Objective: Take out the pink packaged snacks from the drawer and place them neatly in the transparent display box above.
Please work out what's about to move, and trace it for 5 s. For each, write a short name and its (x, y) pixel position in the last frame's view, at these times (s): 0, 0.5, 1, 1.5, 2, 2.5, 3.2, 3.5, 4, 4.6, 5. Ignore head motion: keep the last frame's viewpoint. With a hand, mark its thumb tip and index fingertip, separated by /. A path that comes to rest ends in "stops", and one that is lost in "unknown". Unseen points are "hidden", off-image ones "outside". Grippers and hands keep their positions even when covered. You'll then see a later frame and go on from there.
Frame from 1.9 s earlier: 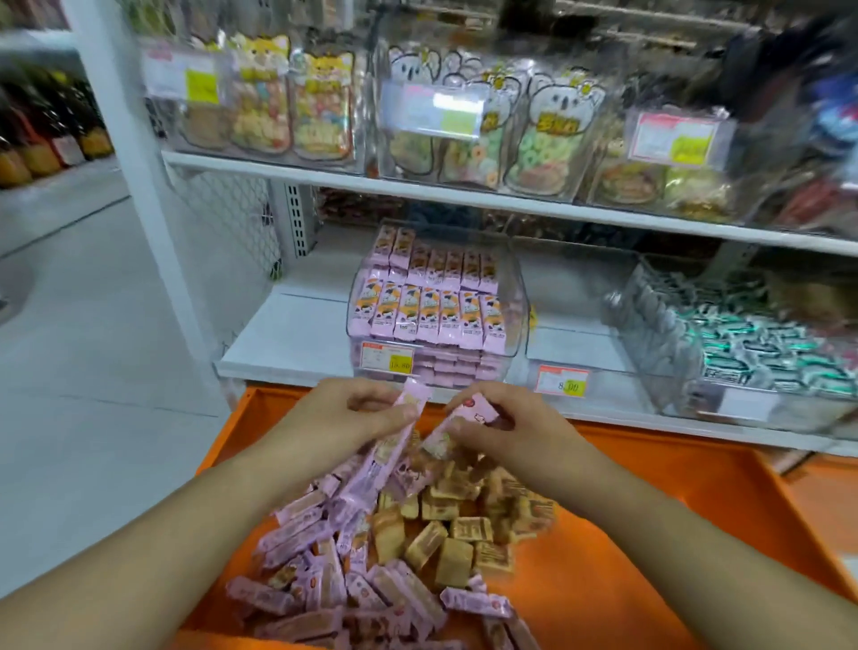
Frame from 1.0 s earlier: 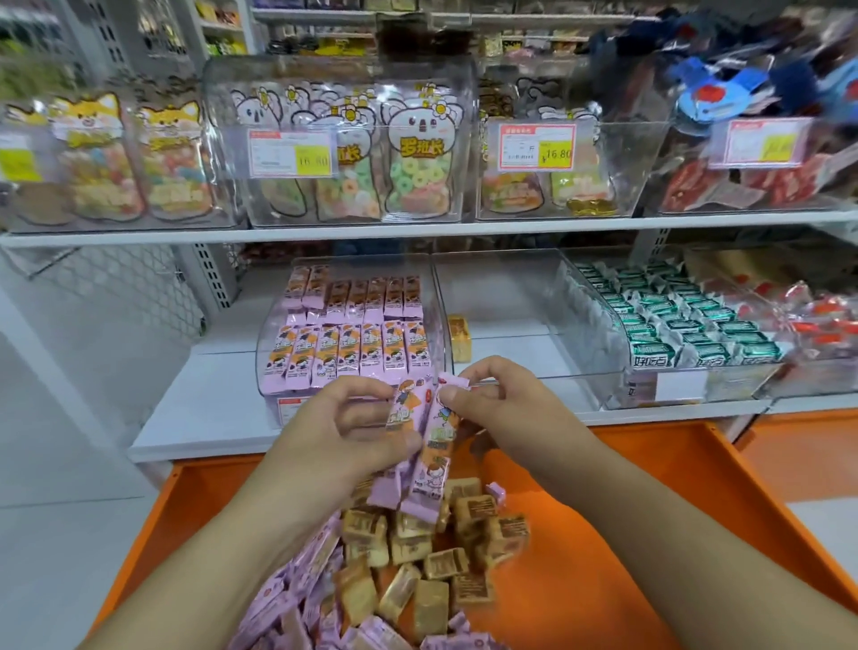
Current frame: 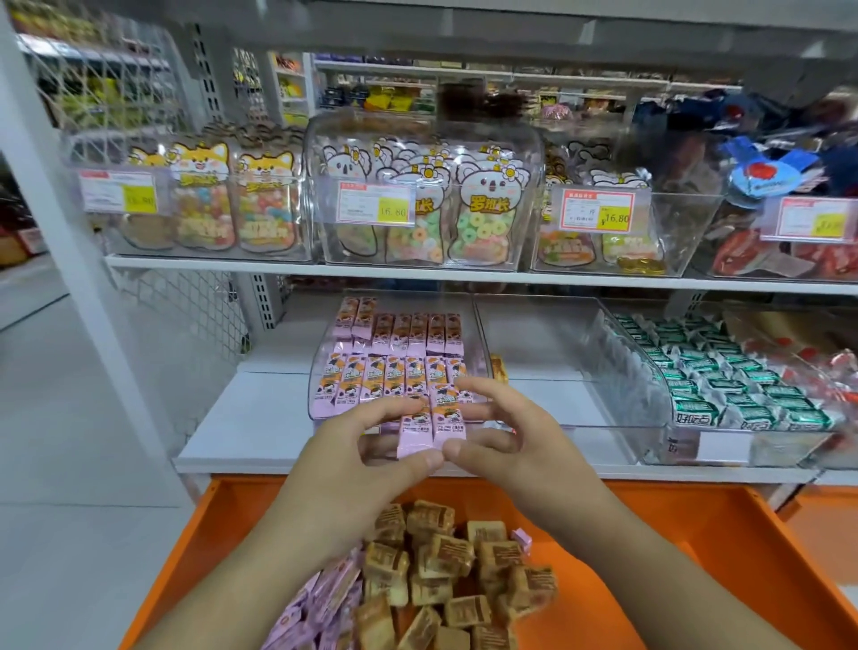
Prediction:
pink snack packet: (416, 426) (403, 387) (385, 324) stops
pink snack packet: (446, 420) (430, 388) (400, 323) stops
pink snack packet: outside outside outside outside outside outside outside (521, 632) (458, 547) (432, 480) (441, 463)
pink snack packet: (520, 540) (520, 540) (520, 540) (520, 540) (520, 540) (520, 540) (530, 542) (564, 518) (533, 532) (459, 492) (470, 480)
left hand: (446, 454)/(433, 401) (407, 421)/(414, 359) (387, 339)/(383, 307) (384, 331)/(384, 301) (423, 455)/(428, 418) (499, 647)/(494, 598) outside outside/(525, 627) (480, 482)/(430, 531) (447, 435)/(453, 479) (459, 480)/(451, 428)
right hand: (445, 445)/(453, 386) (423, 411)/(427, 368) (398, 325)/(408, 326) (394, 331)/(398, 308) (487, 443)/(476, 427) (546, 576)/(538, 537) (522, 542)/(524, 535) (558, 522)/(561, 517) (564, 503)/(556, 501) (487, 432)/(474, 439) (499, 434)/(484, 448)

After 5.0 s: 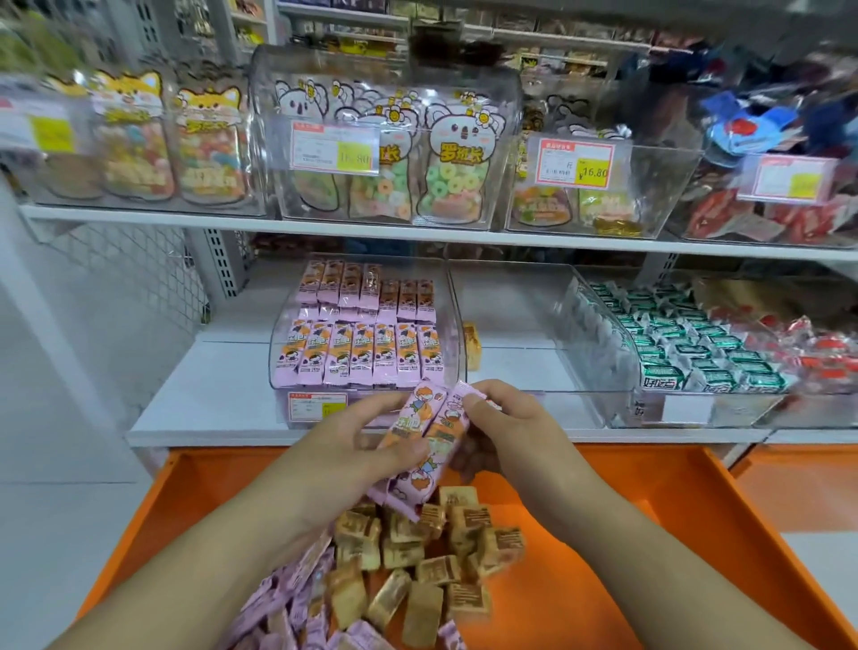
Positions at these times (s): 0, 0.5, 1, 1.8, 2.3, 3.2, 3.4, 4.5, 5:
pink snack packet: (406, 429) (359, 406) (412, 403) (381, 386) (388, 368) (384, 290) stops
pink snack packet: (437, 446) (484, 409) (442, 415) (414, 392) (420, 368) (405, 291) stops
left hand: (425, 446)/(418, 394) (388, 412)/(359, 391) (440, 412)/(417, 384) (385, 396)/(389, 373) (399, 403)/(397, 338) (393, 307)/(391, 274) (393, 303)/(390, 275) (330, 578)/(336, 547) (298, 638)/(302, 599)
right hand: (468, 399)/(453, 414) (502, 408)/(504, 405) (446, 395)/(468, 411) (415, 402)/(425, 367) (421, 394)/(428, 340) (400, 299)/(404, 275) (401, 296)/(405, 270) (393, 566)/(378, 533) outside

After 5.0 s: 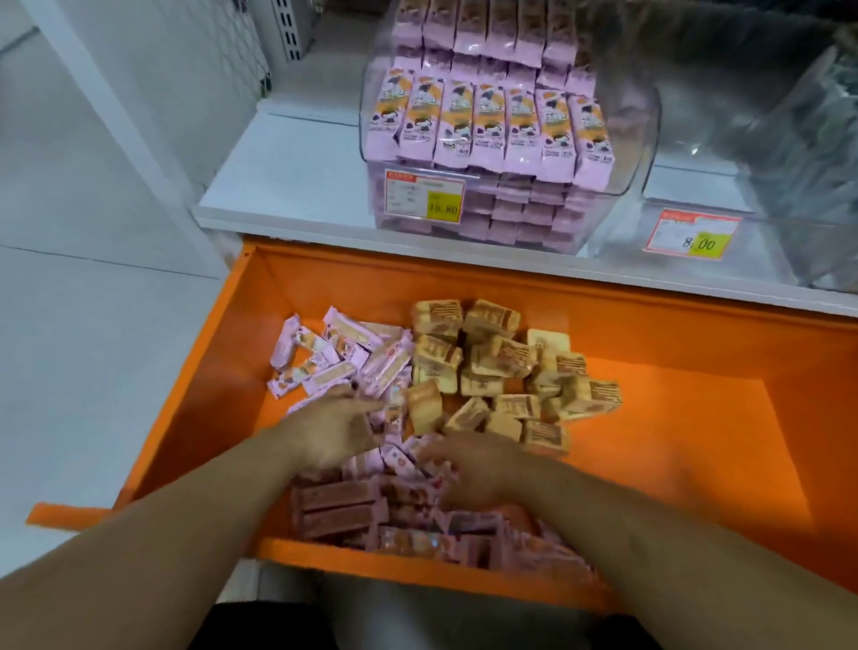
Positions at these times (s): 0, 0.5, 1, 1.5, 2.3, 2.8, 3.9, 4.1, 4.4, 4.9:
pink snack packet: hidden (356, 453) (391, 371) (502, 367) (545, 288) (534, 258) (512, 131) (503, 135) (508, 129) (464, 109)
pink snack packet: hidden (416, 490) (455, 428) (569, 401) (608, 298) (625, 249) (588, 39) (587, 35) stops
left hand: (383, 438)/(384, 406) (346, 454)/(358, 446) (390, 393)/(381, 394) (589, 272)/(526, 329) (633, 217)/(552, 216) (628, 207)/(578, 207) (548, 41)/(500, 34) (541, 30)/(485, 40) (550, 26)/(489, 33) outside/(449, 18)
right hand: (443, 499)/(424, 457) (433, 501)/(417, 481) (471, 416)/(457, 416) (587, 285)/(576, 280) (635, 177)/(609, 168) (633, 233)/(640, 129) (584, 47)/outside (582, 43)/outside (607, 34)/outside (450, 144)/outside

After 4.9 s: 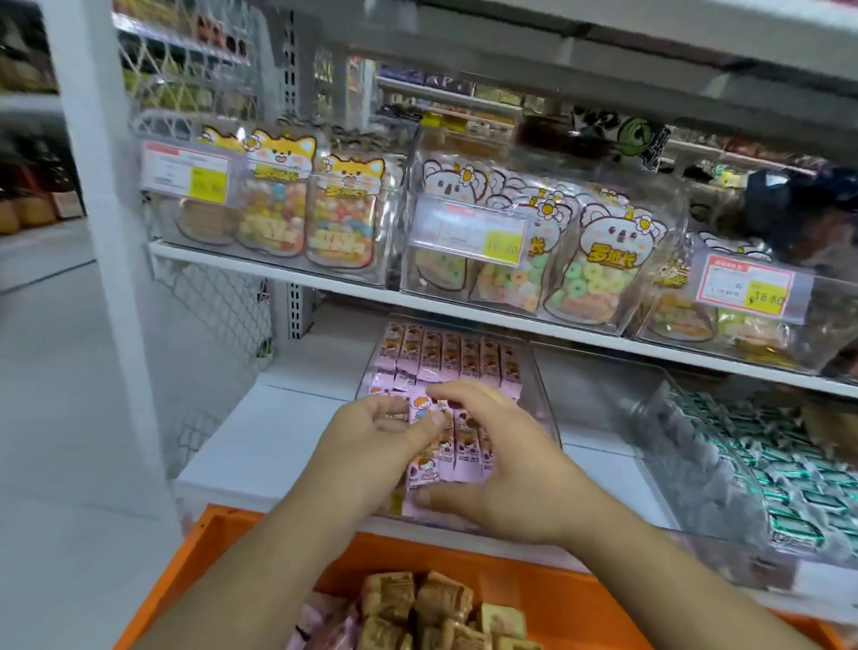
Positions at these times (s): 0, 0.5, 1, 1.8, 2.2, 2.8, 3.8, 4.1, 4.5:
pink snack packet: (424, 453) (374, 405) stops
pink snack packet: hidden hidden hidden hidden hidden outside (475, 569) (461, 553) (478, 567)
pink snack packet: hidden hidden hidden hidden outside outside (508, 588) (523, 582) (520, 569)
left hand: (444, 407)/(415, 398) (345, 391)/(351, 391) (313, 446)/(322, 459) outside outside (383, 648)/outside (504, 607)/(502, 554) (483, 594)/(474, 526) (496, 558)/(441, 524)
right hand: (413, 501)/(427, 388) (348, 429)/(380, 368) (355, 479)/(379, 414) outside/(306, 625) outside outside (543, 574)/(527, 532) (536, 575)/(544, 510) (536, 569)/(557, 565)

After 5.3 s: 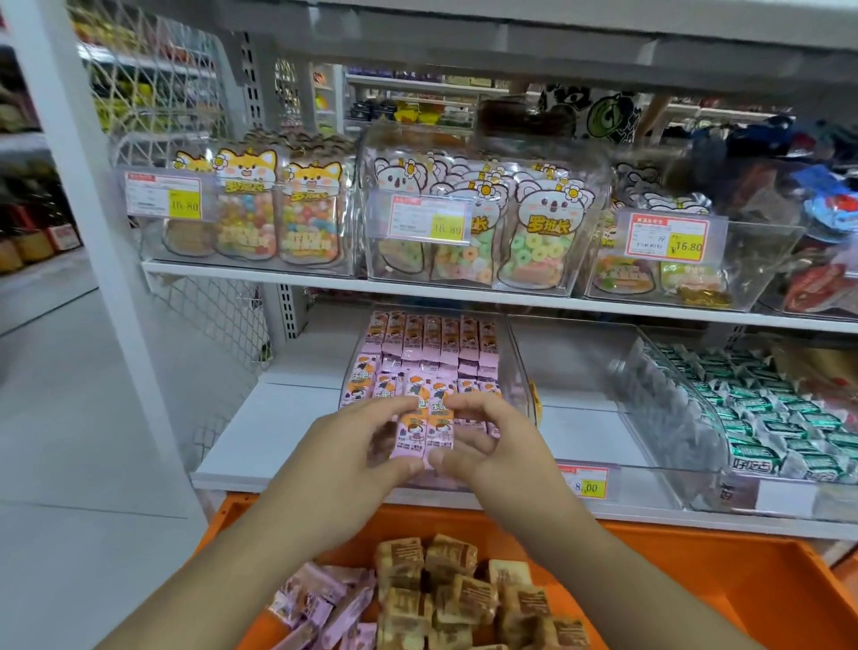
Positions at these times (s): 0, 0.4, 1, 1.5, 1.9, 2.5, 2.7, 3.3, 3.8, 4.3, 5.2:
pink snack packet: (412, 422) (383, 388) stops
pink snack packet: (440, 422) (405, 393) stops
pink snack packet: hidden hidden hidden hidden hidden (314, 617) (321, 589) (394, 565) (436, 537) (453, 510) (456, 465)
pink snack packet: hidden hidden hidden hidden hidden (331, 597) (347, 598) (457, 560) (473, 523) (489, 489) (485, 491)
left hand: (423, 458)/(423, 387) (390, 422)/(387, 380) (375, 414)/(376, 368) (315, 578)/(325, 545) (313, 630)/(311, 588) (298, 631)/(321, 595) (319, 600)/(323, 580) (407, 503)/(379, 515) (458, 462)/(415, 493) (461, 468)/(448, 474) (485, 484)/(449, 435)
right hand: (429, 455)/(445, 402) (398, 416)/(407, 380) (401, 426)/(410, 371) (364, 586)/(359, 536) (339, 640)/(342, 582) outside/(342, 610) (341, 636)/(341, 589) (465, 604)/(453, 554) (481, 540)/(488, 510) (495, 520)/(488, 476) (475, 554)/(486, 459)

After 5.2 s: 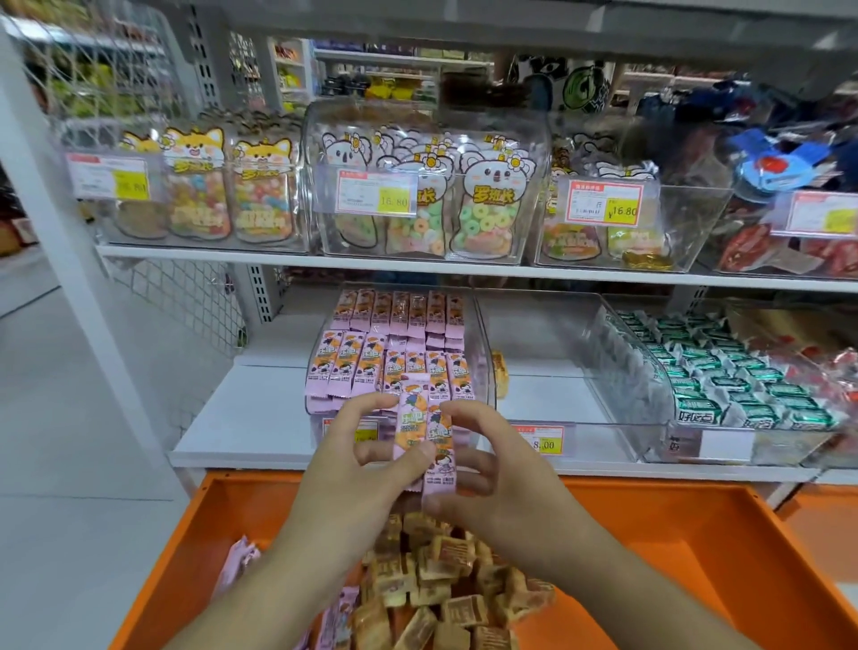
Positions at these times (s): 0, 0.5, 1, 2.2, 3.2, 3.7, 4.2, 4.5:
pink snack packet: (412, 426) (415, 402) (394, 373) (391, 365) stops
pink snack packet: (440, 449) (445, 406) (414, 376) (413, 367) stops
pink snack packet: hidden hidden hidden hidden (295, 616) (308, 569) (398, 528) (404, 485)
pink snack packet: hidden hidden hidden (320, 645) (333, 645) (357, 591) (427, 558) (461, 493)
left hand: (434, 440)/(401, 398) (427, 440)/(419, 353) (399, 393)/(403, 354) (335, 470)/(332, 415) (304, 623)/(306, 590) (315, 531)/(318, 538) (418, 546)/(420, 494) (430, 491)/(425, 425)
right hand: (426, 504)/(437, 418) (430, 455)/(440, 390) (415, 383)/(411, 363) (387, 513)/(377, 463) outside/(343, 588) (365, 596)/(371, 539) (437, 518)/(442, 464) (459, 458)/(464, 409)

